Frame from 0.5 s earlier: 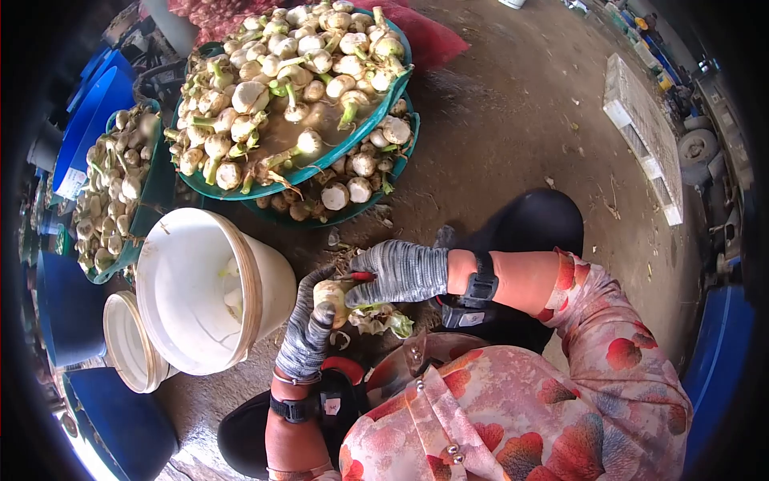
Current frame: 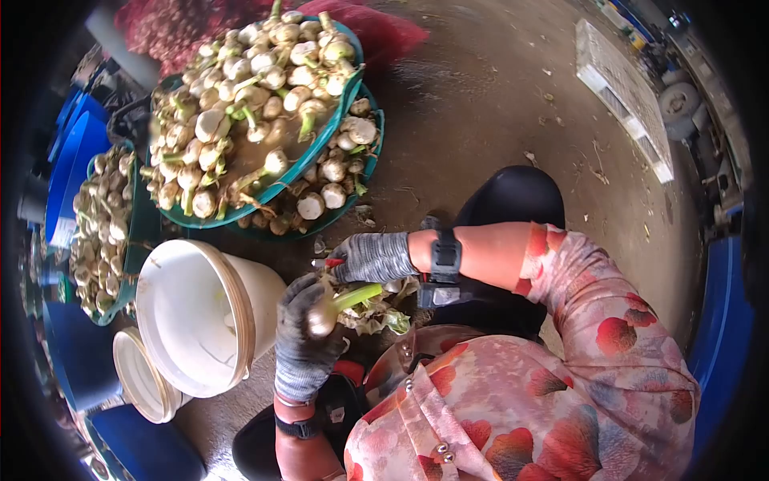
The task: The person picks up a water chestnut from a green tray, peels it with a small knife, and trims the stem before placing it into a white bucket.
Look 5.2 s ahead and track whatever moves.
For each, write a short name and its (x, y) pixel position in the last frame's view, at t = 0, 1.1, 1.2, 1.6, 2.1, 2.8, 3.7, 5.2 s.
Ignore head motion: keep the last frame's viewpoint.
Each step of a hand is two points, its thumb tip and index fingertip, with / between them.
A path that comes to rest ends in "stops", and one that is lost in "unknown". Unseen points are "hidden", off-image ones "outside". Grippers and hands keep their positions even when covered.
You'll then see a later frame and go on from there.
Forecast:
small red-handled knife: (328, 262) hidden hidden (336, 265) (332, 258) (319, 236) (351, 291) (381, 179)
white bulb with green stem: (323, 316) (308, 289) (314, 292) (318, 298) (330, 311) (315, 293) (337, 257) (341, 231)
left hand: (338, 325)/(319, 286) (328, 296)/(301, 265) (336, 301)/(310, 269) (338, 314)/(308, 272) (343, 322)/(317, 286) (245, 304)/(296, 274) (274, 290)/(263, 283) (284, 297)/(283, 299)
right hand: (333, 283)/(342, 282) (351, 277)/(347, 269) (359, 280)/(350, 272) (337, 283)/(345, 270) (331, 276)/(342, 268) (306, 270)/(290, 235) (322, 309)/(323, 293) (353, 211)/(347, 193)

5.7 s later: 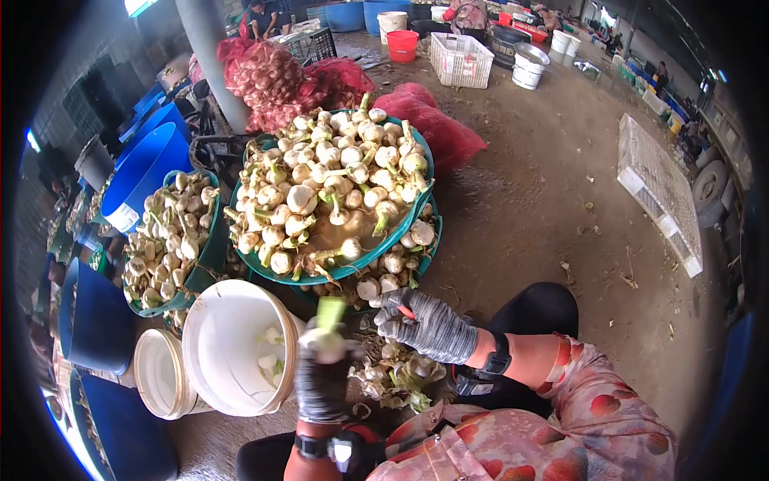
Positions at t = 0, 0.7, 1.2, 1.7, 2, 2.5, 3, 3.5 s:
small red-handled knife: (405, 311) (411, 323) (432, 298) (385, 317) (356, 341) (349, 356) (371, 350) (376, 358)
white bulb with green stem: (323, 343) hidden hidden (270, 350) stops
brownish bulb with short stem: hidden hidden (412, 157) (365, 320) (328, 350) (337, 372) (345, 378) (352, 377)
left hand: (297, 349)/(319, 321) (394, 197)/(393, 182) (407, 162)/(410, 149) (350, 321)/(355, 299) (299, 339)/(330, 336) (320, 348)/(339, 353) (330, 354)/(346, 348) (349, 379)/(351, 348)
right hand: (381, 327)/(378, 306) (405, 339)/(391, 318) (427, 308)/(413, 292) (390, 335)/(380, 322) (367, 345)/(362, 337) (378, 374)/(360, 354) (367, 365)/(370, 352) (370, 367)/(377, 360)

